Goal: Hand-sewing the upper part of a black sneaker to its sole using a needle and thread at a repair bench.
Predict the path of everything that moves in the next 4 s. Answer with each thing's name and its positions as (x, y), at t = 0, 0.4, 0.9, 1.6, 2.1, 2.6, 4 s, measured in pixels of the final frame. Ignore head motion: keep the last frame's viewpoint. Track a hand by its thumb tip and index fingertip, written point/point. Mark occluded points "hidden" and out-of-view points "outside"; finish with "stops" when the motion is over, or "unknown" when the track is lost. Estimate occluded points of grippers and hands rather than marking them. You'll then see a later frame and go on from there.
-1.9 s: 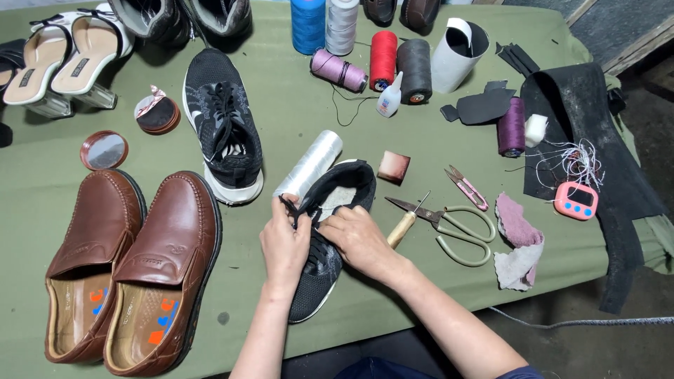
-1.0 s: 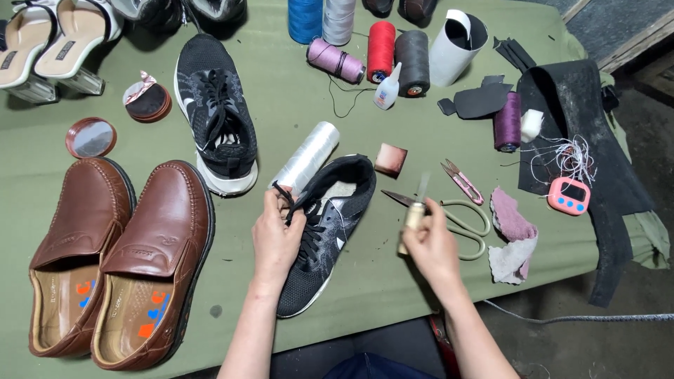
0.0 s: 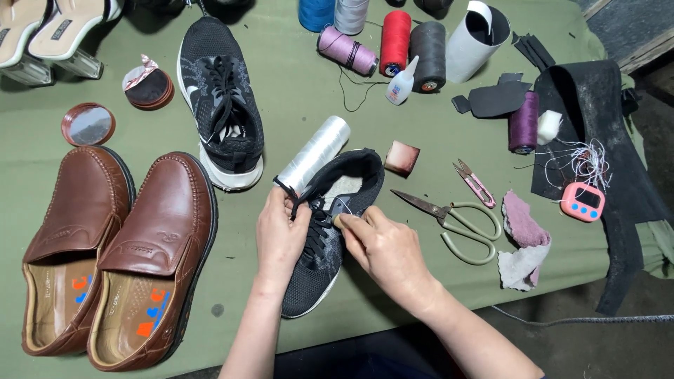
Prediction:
black sneaker with white sole: (330, 232) (329, 232) (329, 234) (338, 242) (337, 242) (339, 240) (346, 237)
wooden-handled awl: (338, 221) (340, 223) (333, 220) (371, 239) (371, 238) (370, 243) (373, 248)
white sewing thread: hidden hidden hidden hidden (309, 206) (274, 213) (265, 224)
left hand: (301, 205)/(294, 202) (304, 206)/(293, 203) (313, 210)/(298, 205) (301, 220)/(308, 196) (305, 206)/(308, 210) (308, 217)/(309, 222) (351, 243)/(315, 207)
right hand: (348, 230)/(342, 220) (350, 234)/(344, 223) (341, 234)/(336, 222) (370, 250)/(368, 229) (371, 248)/(370, 228) (371, 250)/(371, 229) (374, 257)/(374, 238)

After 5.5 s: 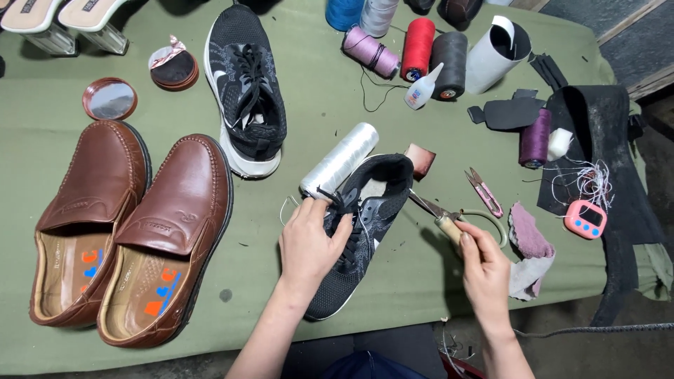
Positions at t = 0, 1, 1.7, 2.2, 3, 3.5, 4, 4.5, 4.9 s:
wooden-handled awl: (449, 227) (449, 257) stops
white sewing thread: (283, 211) (372, 209) (372, 197) (367, 195) (365, 196) (366, 197) (366, 201) stops
left hand: (345, 216)/(331, 208) (351, 206)/(353, 201) (360, 203)/(360, 199) (361, 201)/(362, 193) (362, 201)/(363, 192) (359, 206)/(367, 187) (360, 210)/(363, 202) (359, 210)/(360, 187) (359, 208)/(365, 200)
right hand: (466, 238)/(457, 227) (383, 215)/(385, 217) (397, 195)/(392, 199) (376, 196)/(369, 190) (369, 200)/(367, 202) (370, 203)/(369, 208) (372, 203)/(370, 209) (369, 205)/(368, 212) (366, 210)/(367, 215)

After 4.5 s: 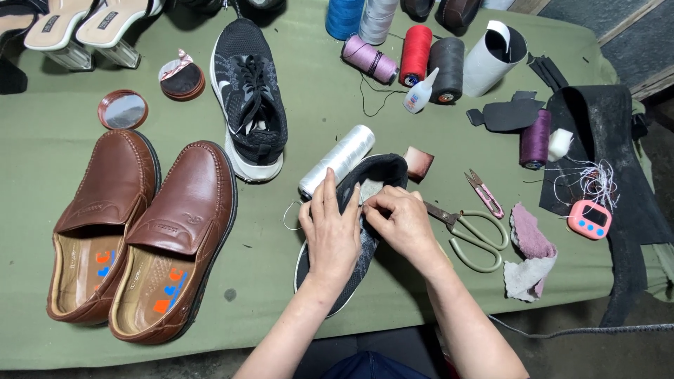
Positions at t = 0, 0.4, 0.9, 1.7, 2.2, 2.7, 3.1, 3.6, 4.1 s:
black sneaker with white sole: (361, 236) (358, 236) (354, 237) (342, 242) (343, 236) (358, 238) (380, 242) (375, 268) (369, 270)
white sewing thread: (361, 206) (362, 208) (362, 209) (356, 207) (317, 221) (297, 193) (320, 208) (318, 223) (312, 222)
left hand: (356, 212)/(357, 190) (357, 211)/(362, 202) (358, 215)/(354, 214) (348, 210)/(347, 210) (304, 223)/(296, 202) (239, 189)/(251, 185) (245, 178)/(257, 181) (249, 177)/(263, 179) (250, 173)/(263, 176)
right hand: (366, 208)/(366, 214) (364, 212)/(365, 217) (363, 217)/(366, 221) (361, 206)/(352, 208) (396, 185)/(376, 201) (412, 199)/(408, 222) (427, 216)/(411, 221) (394, 256)/(403, 263) (391, 255)/(397, 262)

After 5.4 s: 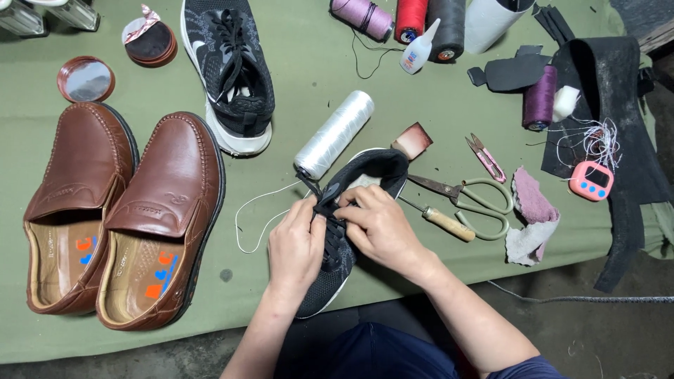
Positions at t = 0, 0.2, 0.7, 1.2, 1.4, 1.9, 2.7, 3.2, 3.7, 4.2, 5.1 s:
wooden-handled awl: (444, 222) (444, 222) (444, 222) (444, 222) (444, 222) (443, 250) (355, 191) (349, 186) (346, 192) (349, 186) (342, 195)
left hand: (320, 215)/(318, 199) (322, 217)/(321, 199) (344, 230)/(316, 188) (337, 223)/(319, 185) (324, 218)/(314, 182) (320, 218)/(311, 179) (311, 209)/(309, 183) (317, 203)/(306, 180) (312, 207)/(304, 182) (312, 208)/(304, 182) (320, 207)/(305, 185)
right hand: (349, 220)/(337, 217) (345, 217)/(342, 208) (338, 235)/(346, 239) (349, 233)/(343, 227) (354, 230)/(347, 225) (445, 264)/(449, 245) (370, 222)/(368, 209) (369, 213)/(370, 204) (357, 224)/(358, 209) (354, 223)/(356, 207) (347, 225)/(348, 207)

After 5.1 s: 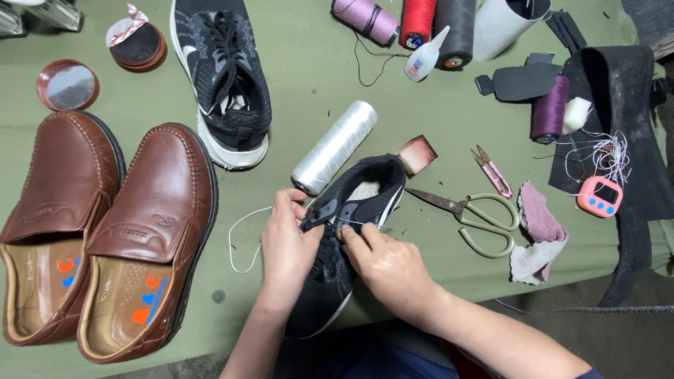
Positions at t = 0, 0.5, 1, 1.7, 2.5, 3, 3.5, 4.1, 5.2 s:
black sneaker with white sole: (337, 242) (354, 248) (349, 250) (364, 242) (368, 236) (364, 234) (362, 232) (355, 236) (363, 238)
wooden-handled awl: (343, 234) (389, 253) (377, 261) (383, 277) (383, 276) (382, 272) (376, 274) (376, 265) (391, 265)
left hand: (318, 225)/(303, 202) (308, 242)/(310, 212) (312, 221)/(318, 220) (332, 235)/(328, 225) (364, 249)/(335, 222) (363, 246)/(330, 214) (354, 251)/(317, 228) (318, 231)/(314, 216) (326, 212)/(327, 217)
right hand: (346, 248)/(347, 228) (382, 265)/(386, 261) (379, 266)/(384, 252) (369, 269)/(370, 254) (372, 271)/(369, 247) (373, 272)/(371, 249) (370, 276)/(373, 263) (368, 267)/(372, 262) (376, 261)/(371, 249)

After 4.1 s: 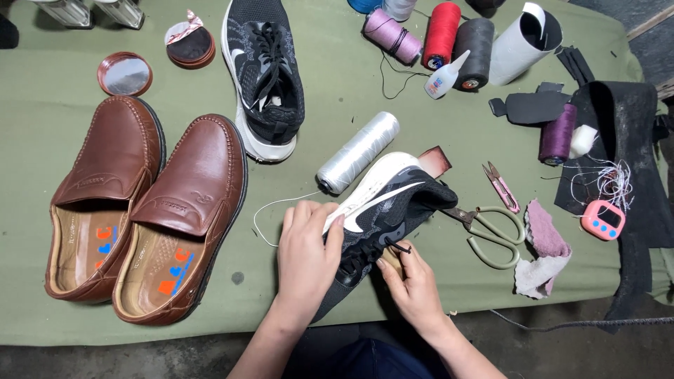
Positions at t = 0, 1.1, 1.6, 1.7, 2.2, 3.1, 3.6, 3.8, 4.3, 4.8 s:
black sneaker with white sole: (374, 230) (381, 232) (379, 234) (379, 234) (378, 236) (375, 236) (359, 237) stops
wooden-handled awl: (392, 258) (406, 257) (404, 258) (404, 258) (401, 258) (404, 261) (411, 265) (424, 259) (453, 233) (461, 237)
white sewing thread: (256, 216) (258, 216) (258, 216) (259, 216) (259, 216) (259, 216) (277, 213) (281, 211) (281, 211) (375, 227)
left hand: (342, 219)/(338, 206) (349, 204)/(350, 209) (347, 214)/(344, 218) (347, 215)/(345, 218) (348, 213)/(352, 210) (348, 211)/(353, 208) (323, 211)/(336, 207) (358, 228)/(343, 204) (351, 233)/(341, 203) (362, 237)/(380, 206)
right hand: (383, 262)/(386, 258) (391, 256)/(387, 244) (389, 256)/(386, 236) (388, 256)/(386, 237) (388, 256)/(385, 245) (391, 260)/(392, 252) (402, 271)/(407, 263) (417, 267)/(417, 252) (449, 244)/(457, 219) (377, 230)/(382, 230)

